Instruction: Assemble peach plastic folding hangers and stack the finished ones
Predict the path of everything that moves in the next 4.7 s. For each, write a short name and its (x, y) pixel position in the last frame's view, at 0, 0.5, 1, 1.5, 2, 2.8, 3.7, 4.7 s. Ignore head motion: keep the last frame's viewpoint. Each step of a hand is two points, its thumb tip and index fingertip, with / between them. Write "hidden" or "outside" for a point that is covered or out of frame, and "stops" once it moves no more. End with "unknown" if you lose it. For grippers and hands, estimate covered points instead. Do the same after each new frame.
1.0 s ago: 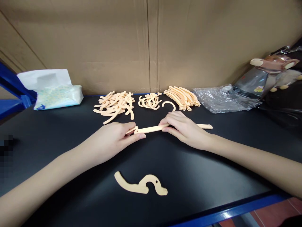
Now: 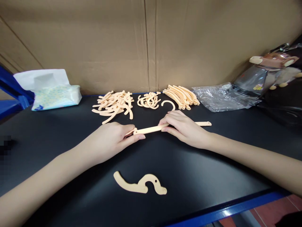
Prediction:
peach folding hanger with hook: (162, 127) (162, 127) (163, 127) (169, 128) (170, 130) (158, 144) (140, 153) (124, 132)
peach notched hanger end piece: (131, 131) (130, 132) (127, 133) (138, 118) (145, 131) (141, 127) (129, 112) (127, 122)
peach notched hanger end piece: (141, 185) (141, 185) (141, 185) (141, 185) (141, 185) (141, 185) (156, 193) (173, 124)
left hand: (145, 137)/(124, 143) (143, 134)/(126, 142) (139, 134)/(129, 133) (136, 135)/(141, 139) (149, 144)/(147, 130) (135, 128)/(140, 124) (140, 132)/(141, 135) (159, 152)/(161, 146)
right hand: (162, 128)/(161, 130) (162, 129)/(161, 131) (162, 130)/(161, 131) (171, 118)/(165, 122) (178, 109)/(181, 121) (162, 130)/(160, 130) (161, 174)/(165, 172) (168, 124)/(175, 132)

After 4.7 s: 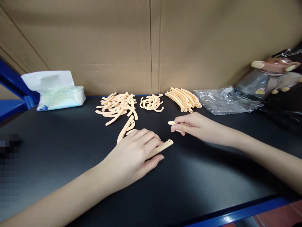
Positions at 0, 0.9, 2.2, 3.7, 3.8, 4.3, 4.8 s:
peach folding hanger with hook: (128, 134) (126, 143) (132, 142) (145, 136) (145, 136) (167, 141) (172, 142)
peach notched hanger end piece: (131, 124) (131, 117) (131, 118) (127, 140) (127, 140) (134, 135) (164, 142)
peach notched hanger end piece: (176, 126) (193, 147) (187, 161) (183, 129) (181, 131) (188, 133) (176, 130)
left hand: (162, 154)/(164, 149) (166, 147)/(164, 153) (179, 157)/(169, 160) (173, 156)/(178, 151) (174, 156)/(178, 151) (171, 154)/(175, 136) (167, 156)/(172, 131)
right hand: (171, 126)/(178, 134) (183, 153)/(197, 151) (183, 160)/(192, 164) (196, 136)/(181, 133) (194, 137)/(177, 126) (196, 136)/(179, 137) (187, 136)/(179, 132)

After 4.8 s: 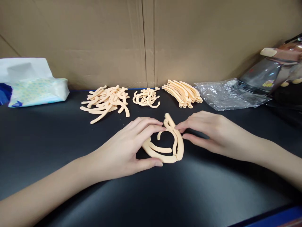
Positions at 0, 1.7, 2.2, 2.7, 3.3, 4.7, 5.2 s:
peach folding hanger with hook: (166, 146) (86, 135) (73, 136) stops
peach notched hanger end piece: (156, 148) (70, 139) (63, 140) stops
peach notched hanger end piece: (172, 131) (85, 125) (80, 127) (74, 128) stops
peach notched hanger end piece: hidden (104, 108) (104, 108) (112, 110) (122, 113) (163, 159) (164, 163)
peach notched hanger end piece: hidden hidden hidden hidden (132, 114) (184, 172) (184, 172)
peach plastic hanger hook: hidden hidden hidden hidden hidden (150, 100) (155, 111)
left hand: (161, 161)/(167, 132) (89, 143)/(99, 125) (103, 108)/(100, 103) unknown
right hand: (185, 137)/(175, 132) (185, 148)/(173, 144) (185, 148)/(173, 144) (185, 148)/(173, 145) (185, 147)/(173, 144) (152, 105)/(154, 108) (160, 115)/(164, 117)

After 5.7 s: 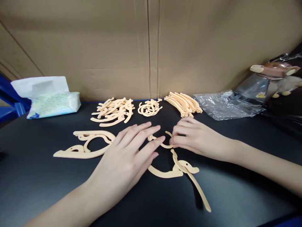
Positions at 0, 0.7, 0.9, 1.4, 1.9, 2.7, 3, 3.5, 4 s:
peach plastic hanger hook: (164, 144) (162, 146) (161, 146) (162, 147) (161, 149) (165, 159) (165, 159) (167, 160) (168, 160)
peach curved hanger arm: hidden hidden hidden hidden (187, 106) (163, 134) (160, 135) (163, 135) (164, 134)
peach curved hanger arm: hidden hidden hidden hidden (190, 108) (162, 138) stops
left hand: (154, 150)/(164, 141) (150, 146)/(154, 149) (149, 147)/(153, 150) (150, 149)/(154, 151) (152, 151)/(156, 152) (151, 146)/(157, 147) (153, 148)/(151, 149) (157, 161)/(156, 163) (155, 155)/(154, 159)
right hand: (174, 144)/(176, 146) (187, 102)/(188, 99) (181, 100)/(183, 96) (182, 101)/(181, 94) (182, 101)/(179, 94) (167, 136)/(168, 135) (173, 140)/(173, 139) (180, 138)/(181, 140) (175, 155)/(171, 147)

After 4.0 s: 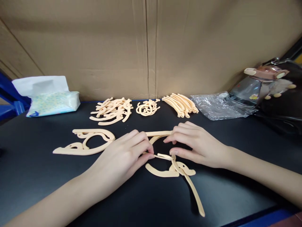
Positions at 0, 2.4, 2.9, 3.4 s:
peach plastic hanger hook: (163, 156) (192, 123) (189, 127) (194, 118)
right hand: (170, 151)/(167, 145) (177, 128)/(192, 122) (177, 144)/(192, 124) (180, 127)/(189, 113)

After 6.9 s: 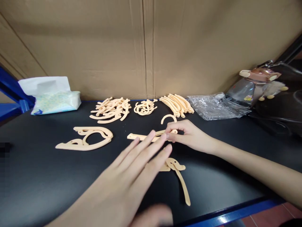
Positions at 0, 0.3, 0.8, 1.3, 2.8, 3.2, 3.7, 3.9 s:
peach plastic hanger hook: (171, 121) (169, 122) (169, 124) (173, 121) (166, 123) stops
peach curved hanger arm: (146, 137) (144, 137) (141, 136) (140, 135) (135, 135) (140, 135) (138, 130) (138, 131)
left hand: (163, 180)/(169, 146) (165, 142)/(165, 137) (160, 145)/(162, 139) (151, 134)/(145, 134) (152, 138)/(150, 140) (158, 143)/(155, 142) (156, 141)/(161, 137) (156, 142)/(161, 136)
right hand: (163, 136)/(170, 143) (160, 139)/(170, 146) (160, 144)/(167, 147) (164, 141)/(169, 135) (163, 141)/(157, 132) (164, 141)/(162, 131) stops

